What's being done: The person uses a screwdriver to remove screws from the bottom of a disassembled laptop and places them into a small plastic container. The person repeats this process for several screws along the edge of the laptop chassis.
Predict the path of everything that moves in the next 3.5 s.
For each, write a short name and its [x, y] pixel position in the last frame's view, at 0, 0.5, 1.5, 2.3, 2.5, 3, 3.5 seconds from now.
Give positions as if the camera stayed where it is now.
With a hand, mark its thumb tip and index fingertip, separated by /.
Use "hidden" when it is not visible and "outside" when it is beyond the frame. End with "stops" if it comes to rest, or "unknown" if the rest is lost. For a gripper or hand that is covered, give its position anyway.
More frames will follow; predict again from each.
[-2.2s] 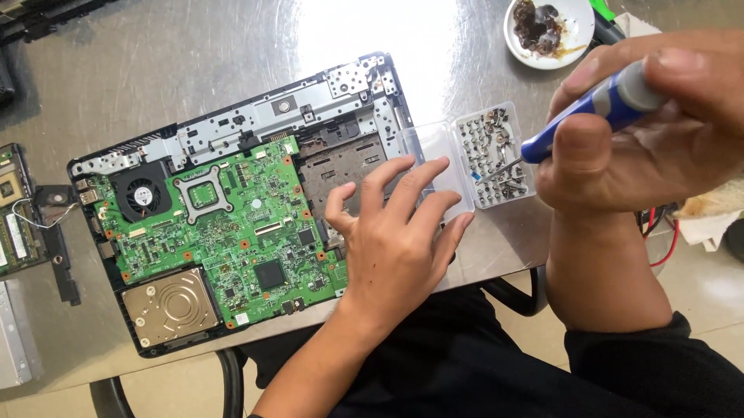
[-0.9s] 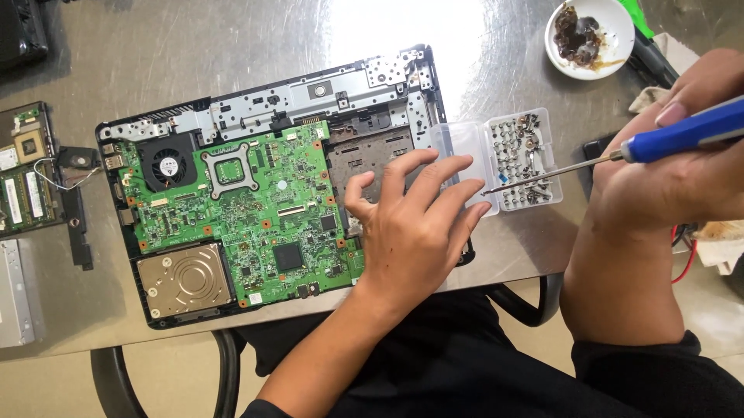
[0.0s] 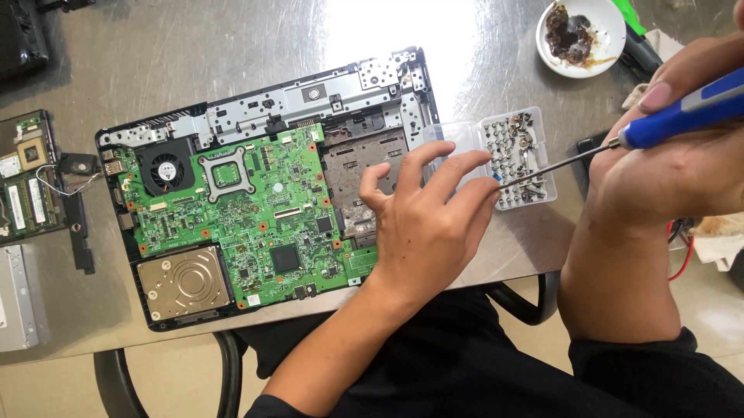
blue and grey screwdriver: [642, 134] [619, 134] [571, 136] [553, 134] [563, 137] [632, 137] [652, 131]
left hand: [492, 181]/[490, 191] [480, 181]/[491, 182] [375, 203]/[370, 196] [411, 209]/[411, 204] [415, 210]/[412, 205] [482, 189]/[475, 188] [477, 184]/[471, 183]

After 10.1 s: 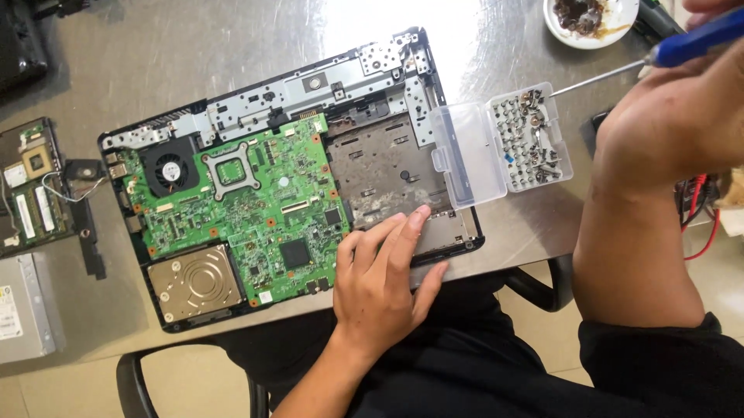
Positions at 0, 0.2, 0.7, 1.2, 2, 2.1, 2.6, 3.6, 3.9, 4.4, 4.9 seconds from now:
blue and grey screwdriver: [665, 53] [656, 52] [643, 55] [638, 55] [629, 61] [630, 60] [652, 60] [512, 135] [501, 143] [494, 173] [498, 187]
left hand: [445, 257]/[419, 222] [442, 263]/[429, 225] [442, 266]/[432, 230] [440, 267]/[433, 230] [442, 266]/[410, 228] [435, 269]/[392, 243] [426, 271]/[404, 240] [415, 254]/[404, 242] [405, 254]/[401, 251] [403, 252]/[402, 255] [422, 257]/[406, 247]
right hand: outside/[716, 29] outside/[730, 0] outside outside outside outside outside/[694, 31] [579, 75]/[537, 46] [570, 91]/[537, 51] [593, 129]/[528, 68] [570, 166]/[523, 116]

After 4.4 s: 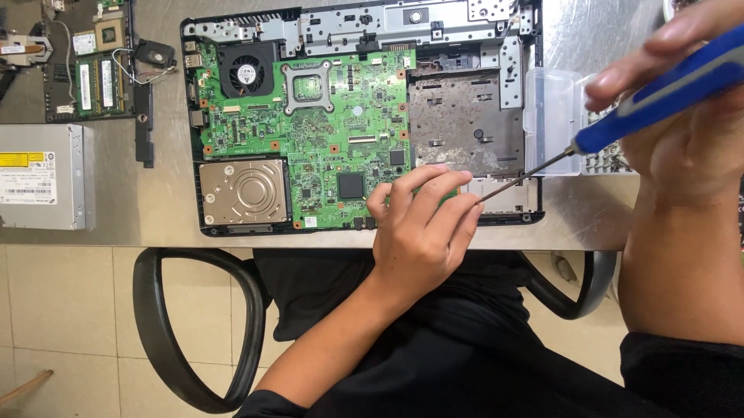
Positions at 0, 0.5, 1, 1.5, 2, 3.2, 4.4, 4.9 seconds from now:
blue and grey screwdriver: [599, 136] [607, 146] [615, 156] [612, 159] [627, 167] hidden outside outside
left hand: [478, 199]/[474, 202] [494, 208]/[480, 195] [501, 215]/[498, 209] [504, 214]/[498, 208] [504, 217]/[500, 208] [660, 108]/[666, 128] [496, 176]/[498, 168] [616, 120]/[613, 103]
right hand: outside/[674, 29] [712, 126]/[657, 76] [707, 145]/[657, 85] [702, 158]/[656, 87] [709, 160]/[632, 129] unknown

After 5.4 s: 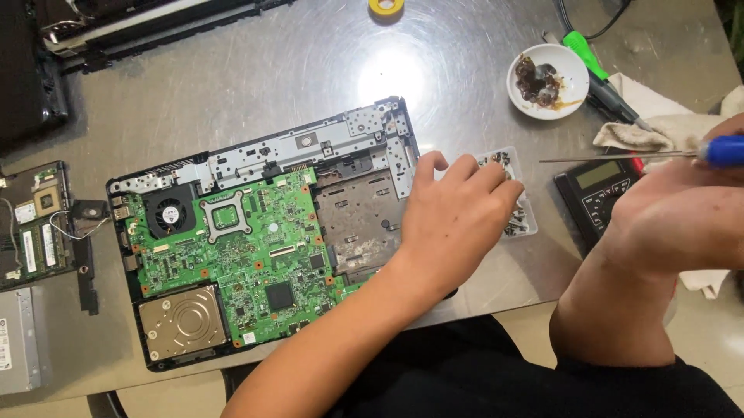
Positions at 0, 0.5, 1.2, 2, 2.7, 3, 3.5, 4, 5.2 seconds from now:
blue and grey screwdriver: [704, 152] [598, 115] [593, 118] [657, 156] [659, 161] [656, 157] [645, 162] [647, 163] [503, 261]
left hand: [498, 189]/[501, 197] [455, 164]/[460, 151] [468, 171]/[458, 175] [489, 186]/[483, 182] [483, 184]/[475, 188] [485, 184]/[474, 187] [485, 192]/[467, 197] [485, 190]/[467, 193] [406, 294]/[406, 278]
right hand: outside/[725, 160] [636, 86]/[668, 71] [635, 91]/[652, 83] [738, 139]/[701, 145] [743, 155]/[701, 149] [742, 151]/[714, 146] [743, 142]/[694, 145] [740, 152]/[685, 145] [552, 293]/[541, 239]

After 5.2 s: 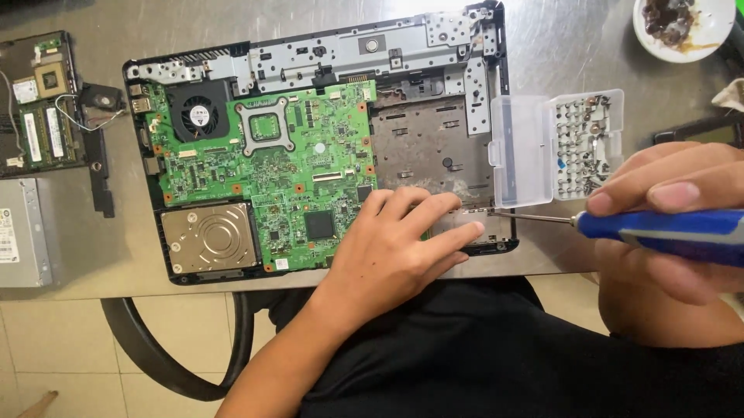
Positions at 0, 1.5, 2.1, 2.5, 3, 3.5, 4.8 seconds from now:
blue and grey screwdriver: [610, 226] [578, 237] [572, 229] [578, 229] [577, 237] [590, 231] [577, 243]
left hand: [465, 248]/[474, 230] [467, 250]/[467, 192] [466, 267]/[447, 172] [317, 246]/[342, 137] [457, 253]/[455, 192] [466, 258]/[467, 212] [464, 251]/[467, 220]
right hand: [668, 271]/[678, 207] [660, 266]/[682, 256] [699, 288]/[675, 234] [693, 285]/[694, 231] [643, 291]/[702, 257] [646, 254]/[716, 238] [602, 291]/[683, 265]

